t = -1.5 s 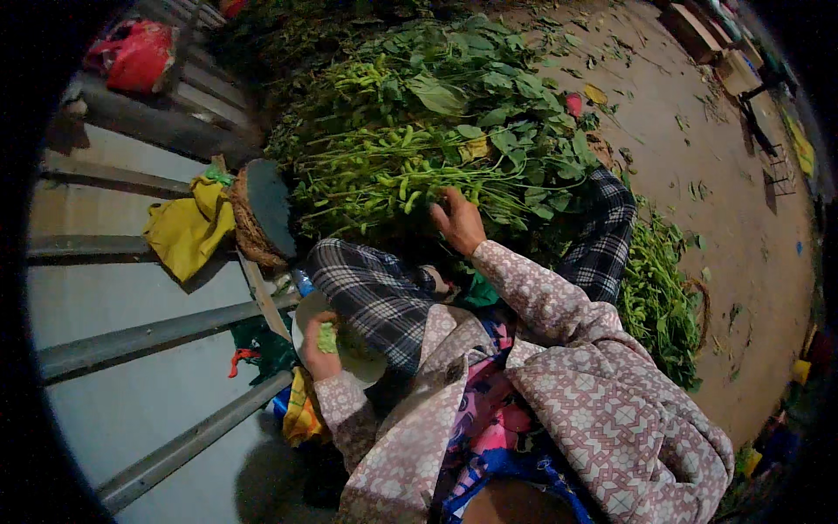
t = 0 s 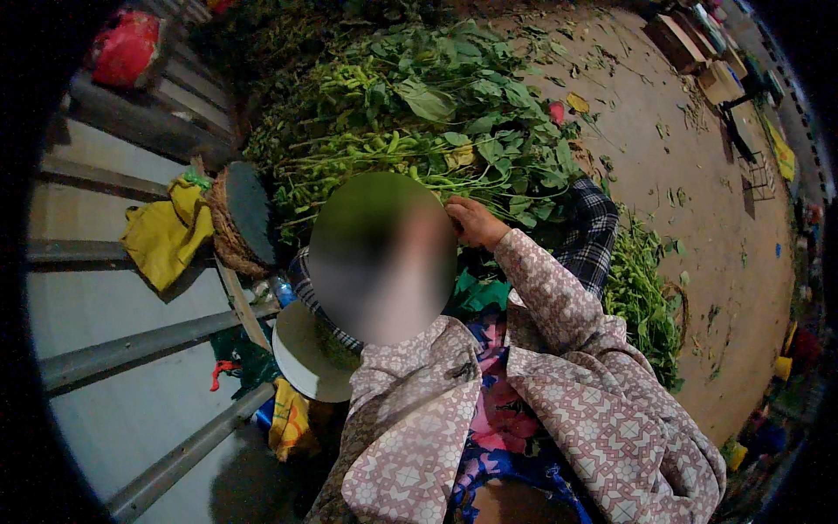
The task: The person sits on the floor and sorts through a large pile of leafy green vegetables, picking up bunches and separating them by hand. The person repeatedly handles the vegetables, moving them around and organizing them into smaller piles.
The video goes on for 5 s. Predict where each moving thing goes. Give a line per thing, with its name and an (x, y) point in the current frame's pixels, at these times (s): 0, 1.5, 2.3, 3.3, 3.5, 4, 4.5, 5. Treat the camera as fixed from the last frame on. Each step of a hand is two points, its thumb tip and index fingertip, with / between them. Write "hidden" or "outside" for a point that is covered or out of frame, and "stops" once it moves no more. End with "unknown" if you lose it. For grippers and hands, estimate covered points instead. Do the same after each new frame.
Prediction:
soybean stalk with green pods: (445, 187) (375, 208) (386, 198) (386, 196) (388, 195) (390, 193) (368, 194) (367, 198)
left hand: (427, 195)/(434, 199) (382, 216)/(402, 219) (411, 212)/(419, 212) (418, 208)/(422, 214) (411, 206)/(418, 213) (405, 203)/(416, 207) (403, 210)/(414, 207) (386, 214)/(400, 209)
right hand: (446, 212)/(438, 206) (438, 218)/(441, 205) (425, 219)/(430, 212) (430, 215)/(432, 224) (430, 222)/(429, 229) (418, 220)/(419, 209) (388, 202)/(389, 182) (399, 209)/(397, 198)

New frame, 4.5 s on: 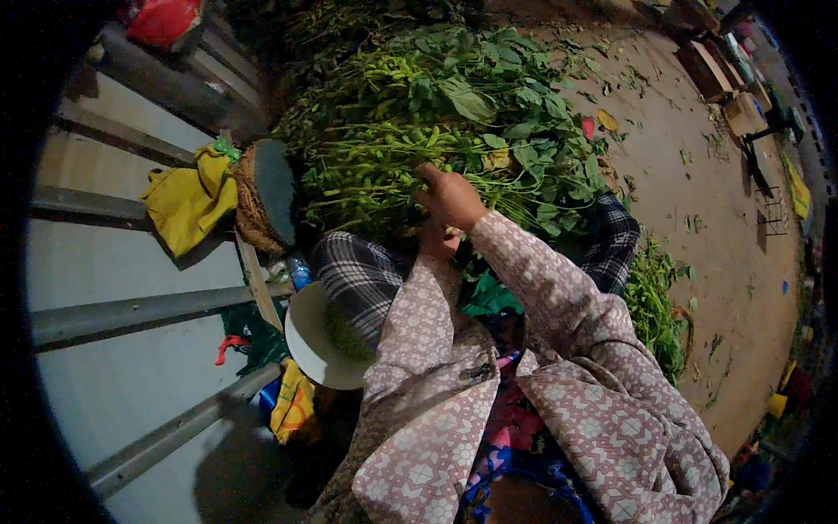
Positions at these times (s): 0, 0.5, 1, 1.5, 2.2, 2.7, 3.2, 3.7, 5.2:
soybean stalk with green pods: (399, 186) (398, 190) (407, 185) (411, 183) (411, 184) (405, 186) (419, 191) (427, 197) (434, 203)
left hand: (432, 205)/(444, 204) (415, 208)/(429, 204) (421, 197)/(431, 194) (425, 197)/(429, 200) (425, 196)/(436, 200) (417, 205)/(427, 210) (431, 199)/(440, 203) (444, 211)/(455, 213) (459, 218)/(459, 220)
right hand: (420, 196)/(423, 176) (431, 204)/(431, 192) (437, 208)/(441, 199) (442, 205)/(441, 206) (438, 200)/(442, 203) (433, 191)/(439, 183) (462, 211)/(470, 206) (463, 220)/(469, 214) (463, 225)/(463, 231)

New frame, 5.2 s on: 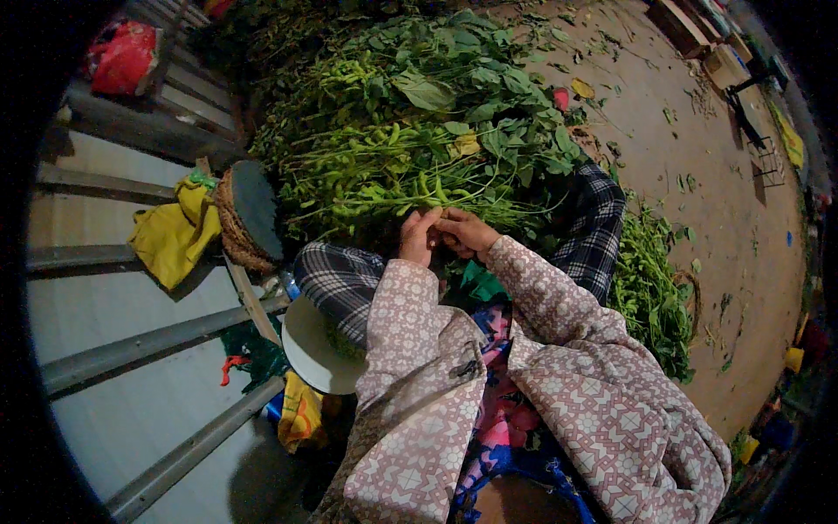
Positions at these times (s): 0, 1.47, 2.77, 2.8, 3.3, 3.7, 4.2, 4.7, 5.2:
soybean stalk with green pods: (406, 199) (406, 204) (415, 205) (415, 204) (415, 205) (411, 205) (413, 196) (393, 169) (397, 179)
left hand: (434, 210)/(435, 212) (441, 216)/(454, 216) (445, 215)/(449, 220) (446, 215)/(451, 219) (445, 216)/(453, 216) (433, 223)/(440, 222) (431, 208)/(433, 208) (431, 198)/(429, 189) (426, 210)/(422, 203)
right hand: (436, 218)/(438, 224) (452, 197)/(455, 181) (462, 228)/(461, 233) (462, 224)/(461, 231) (457, 227)/(457, 219) (463, 224)/(465, 215) (452, 241)/(458, 234) (438, 175)/(435, 166) (440, 193)/(444, 176)

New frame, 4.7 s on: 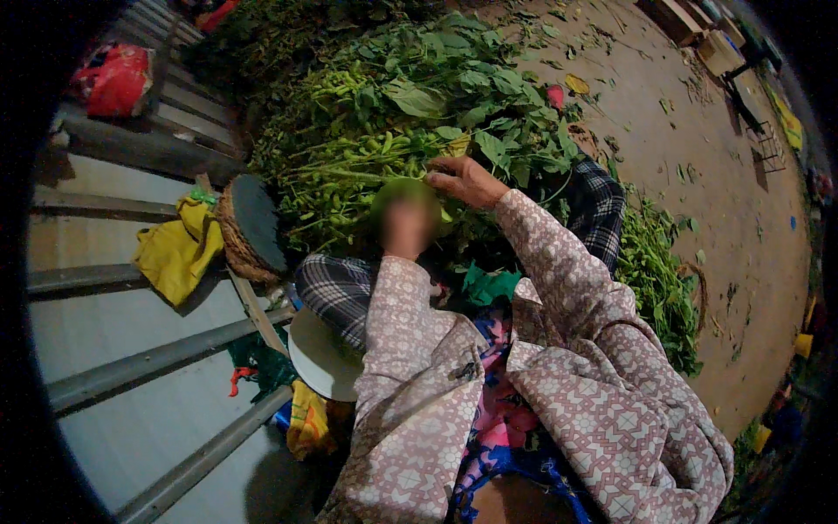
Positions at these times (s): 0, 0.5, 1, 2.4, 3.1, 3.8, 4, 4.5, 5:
soybean stalk with green pods: (386, 178) (392, 188) (392, 190) (398, 197) (389, 200) (407, 205) (407, 207) (405, 163) (404, 192)
handful of shelled green beans: hidden hidden hidden (417, 232) (413, 236) (436, 244) (442, 246) hidden hidden
left hand: (427, 205)/(425, 196) (423, 217)/(419, 210) (420, 215)/(420, 210) (408, 209)/(418, 212) (409, 217)/(415, 213) (434, 219)/(443, 221) (438, 216)/(446, 221) (426, 186)/(432, 181) (425, 210)/(429, 211)
right hand: (431, 182)/(427, 173) (435, 200)/(438, 182) (430, 220)/(435, 211) (426, 212)/(427, 222) (427, 197)/(419, 181) (454, 225)/(461, 213) (451, 234)/(462, 223) (440, 203)/(445, 193) (444, 221)/(440, 228)

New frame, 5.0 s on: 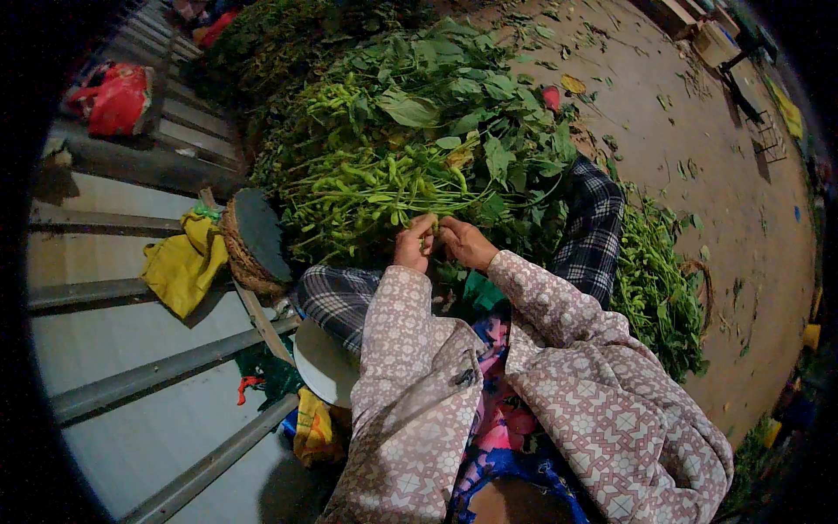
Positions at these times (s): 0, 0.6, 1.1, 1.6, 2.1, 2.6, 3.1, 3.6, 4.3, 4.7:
soybean stalk with green pods: (403, 200) (401, 205) (400, 209) (374, 197) (379, 205) (384, 209) stops
handful of shelled green beans: hidden (432, 241) (434, 246) (414, 254) hidden hidden hidden hidden hidden hidden
left hand: (425, 217)/(429, 218) (435, 221)/(431, 226) (429, 226)/(434, 217) (408, 225)/(418, 231) (395, 218)/(404, 213) (403, 218)/(410, 215) (407, 217)/(412, 219) (407, 217)/(413, 223) (407, 218)/(414, 224) (417, 223)/(422, 222)
right hand: (443, 228)/(440, 235) (440, 229)/(443, 236) (443, 223)/(453, 216) (407, 170)/(414, 164) (405, 212)/(409, 200) (417, 227)/(417, 229) (426, 224)/(427, 236) stops

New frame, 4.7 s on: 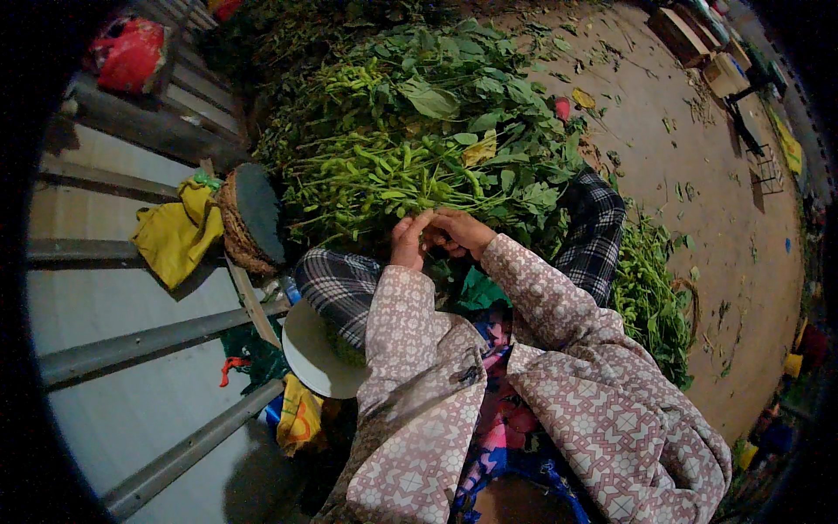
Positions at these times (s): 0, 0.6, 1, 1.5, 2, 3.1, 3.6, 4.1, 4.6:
right hand: (433, 218)/(431, 229) (417, 169)/(429, 163) (439, 201)/(444, 193) (439, 225)/(443, 214) (442, 225)/(444, 224) (444, 222)/(445, 232) (431, 230)/(437, 218) (432, 203)/(436, 190) (437, 199)/(440, 180)

